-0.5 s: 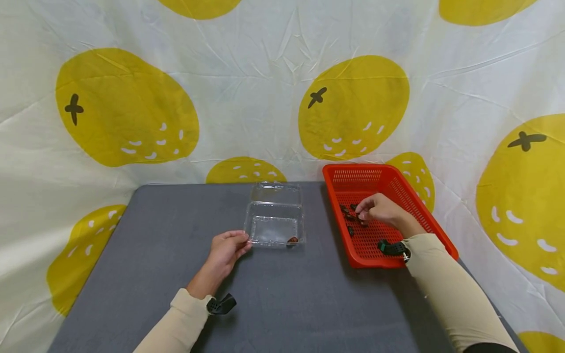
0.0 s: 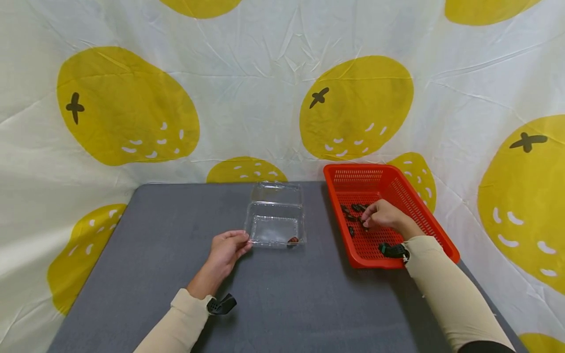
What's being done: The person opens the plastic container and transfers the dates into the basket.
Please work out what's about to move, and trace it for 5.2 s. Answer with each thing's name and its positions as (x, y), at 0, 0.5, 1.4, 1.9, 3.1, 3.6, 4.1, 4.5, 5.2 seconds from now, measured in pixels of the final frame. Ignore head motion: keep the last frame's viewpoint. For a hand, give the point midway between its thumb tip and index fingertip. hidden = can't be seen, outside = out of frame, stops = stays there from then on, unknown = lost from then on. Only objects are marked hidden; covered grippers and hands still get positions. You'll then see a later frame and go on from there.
dark brown date: (293, 240) (293, 240) (293, 240) (293, 240) hidden (281, 236) (283, 223) (294, 216) (330, 207)
right hand: (369, 223) (369, 227) (341, 207) (313, 217) (298, 242) (287, 237) (287, 224) (297, 214) (334, 208)

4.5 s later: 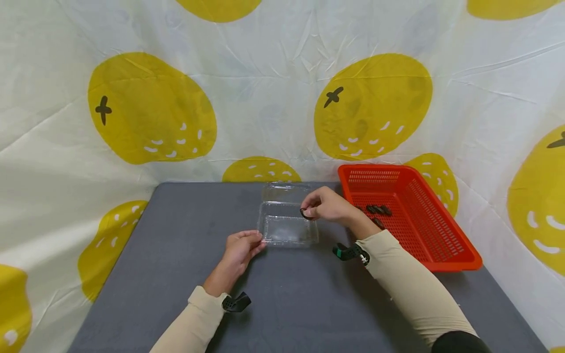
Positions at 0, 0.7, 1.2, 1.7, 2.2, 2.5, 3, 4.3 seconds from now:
dark brown date: (305, 215) (343, 207) (361, 208) (377, 212) (389, 216) (394, 220) (396, 225) (395, 235)
right hand: (308, 213) (346, 207) (367, 208) (381, 211) (391, 215) (396, 217) (400, 222) (401, 232)

